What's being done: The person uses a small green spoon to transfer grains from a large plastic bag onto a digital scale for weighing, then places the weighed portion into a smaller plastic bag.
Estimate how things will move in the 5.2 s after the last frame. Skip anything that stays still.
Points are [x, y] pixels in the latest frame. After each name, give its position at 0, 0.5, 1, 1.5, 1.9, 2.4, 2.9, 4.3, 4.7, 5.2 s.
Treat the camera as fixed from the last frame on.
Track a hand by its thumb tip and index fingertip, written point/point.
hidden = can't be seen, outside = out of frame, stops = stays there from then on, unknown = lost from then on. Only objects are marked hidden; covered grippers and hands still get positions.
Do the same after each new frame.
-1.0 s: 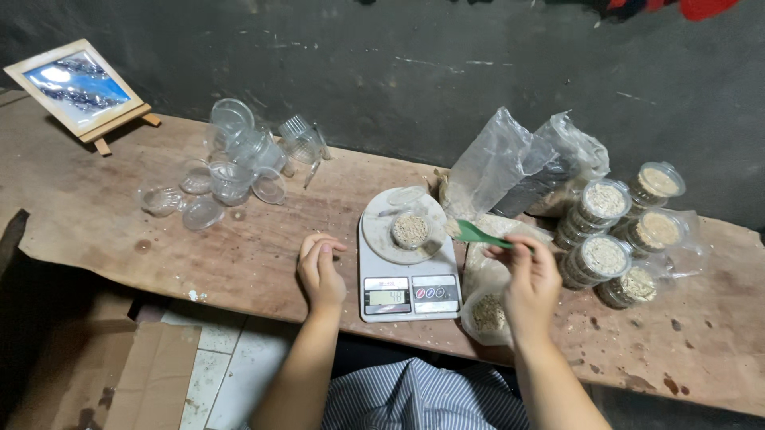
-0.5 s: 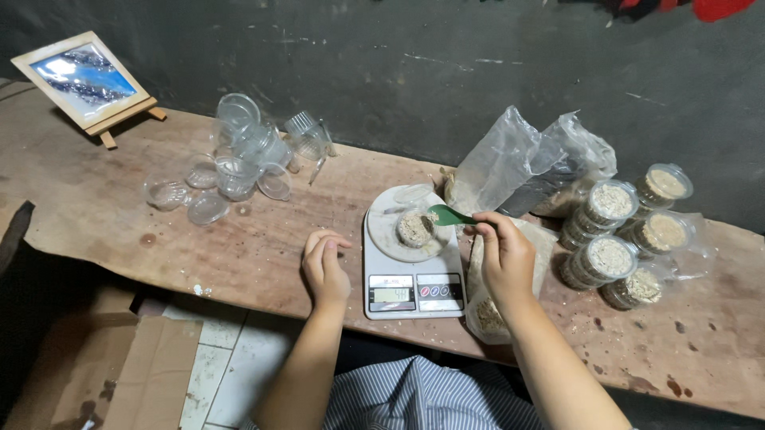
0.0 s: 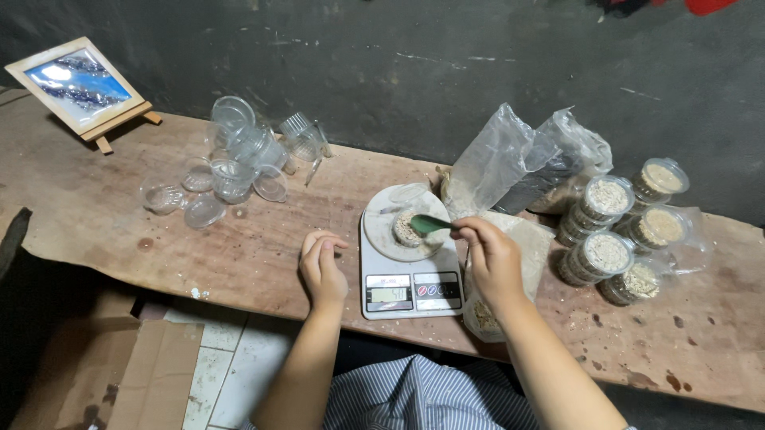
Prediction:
small green spoon: [439, 225] [433, 226] [428, 226] [429, 213] [440, 215] [435, 225] [536, 314] [530, 314] [469, 225] [517, 272]
right hand: [463, 227]/[453, 225] [454, 226]/[445, 225] [448, 231]/[438, 229] [449, 224]/[440, 221] [461, 225]/[450, 223] [455, 231]/[444, 232] [572, 319]/[560, 308] [572, 321]/[552, 315] [516, 233]/[498, 228] [556, 275]/[541, 267]

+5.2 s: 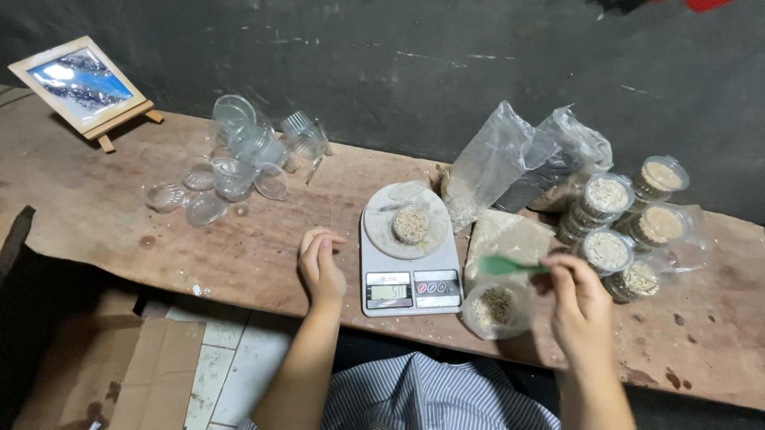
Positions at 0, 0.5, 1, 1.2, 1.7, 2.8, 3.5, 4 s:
small green spoon: [516, 268] [502, 296] [505, 303] stops
clear lidded cup of grains: [410, 226] [410, 226] [411, 224] [414, 222] [415, 243] [457, 333] [468, 346] [487, 354]
left hand: [324, 242]/[344, 245] [410, 247]/[361, 192] [421, 244]/[379, 181] [428, 239]/[378, 176] [431, 265]/[377, 193] [476, 368]/[453, 273] [481, 377]/[471, 292] [500, 394]/[489, 325]
right hand: [555, 271]/[541, 264] [493, 326]/[497, 302] [519, 334]/[519, 315] [521, 334]/[522, 316] [525, 331]/[536, 307] [466, 339]/[458, 332] [471, 348]/[463, 349] [488, 373]/[507, 363]

